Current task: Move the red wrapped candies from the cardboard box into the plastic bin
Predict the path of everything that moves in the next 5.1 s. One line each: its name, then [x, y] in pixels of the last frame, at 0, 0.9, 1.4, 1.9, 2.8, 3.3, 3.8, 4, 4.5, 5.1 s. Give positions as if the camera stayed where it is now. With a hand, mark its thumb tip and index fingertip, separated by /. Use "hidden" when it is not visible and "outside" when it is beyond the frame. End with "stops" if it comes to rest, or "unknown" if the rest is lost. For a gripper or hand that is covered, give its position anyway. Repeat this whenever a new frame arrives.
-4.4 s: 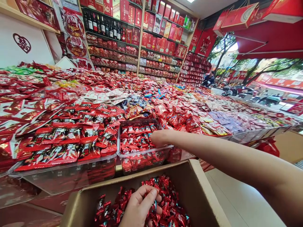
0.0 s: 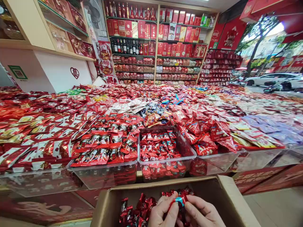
red wrapped candy: [180, 201] [190, 190] hidden hidden hidden hidden hidden hidden hidden hidden
red wrapped candy: hidden hidden hidden [168, 216] [180, 205] [177, 203] [179, 205] [178, 205] [180, 205] [183, 206]
right hand: [184, 205]/[180, 205] [199, 192]/[193, 186] [169, 147]/[168, 148] [172, 149]/[171, 150] [188, 179]/[184, 181] [166, 169]/[164, 168] [169, 174]/[168, 170] [172, 173]/[168, 172] [173, 173]/[168, 172] [176, 173]/[169, 175]

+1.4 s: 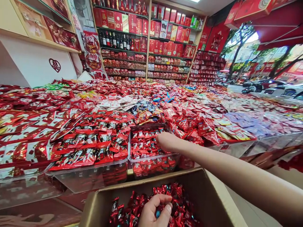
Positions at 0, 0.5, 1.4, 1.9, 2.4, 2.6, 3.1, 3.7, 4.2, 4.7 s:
red wrapped candy: hidden [159, 212] [170, 200] [167, 198] [170, 200] [169, 200] [170, 200] [173, 200] [173, 203] [175, 206]
right hand: [160, 144]/[159, 145] [163, 146]/[162, 147] [177, 174]/[174, 176] [157, 166]/[155, 165] [160, 170]/[159, 167] [163, 170]/[159, 169] [164, 169]/[159, 169] [167, 169]/[160, 172] [168, 171]/[159, 173] [165, 170]/[158, 171]

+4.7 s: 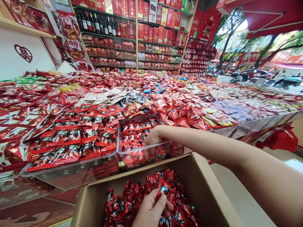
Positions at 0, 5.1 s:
right hand: [154, 160]/[148, 161] [141, 180]/[139, 182]

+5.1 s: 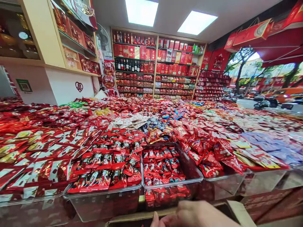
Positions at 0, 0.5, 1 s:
right hand: outside outside [198, 222]/[194, 221]

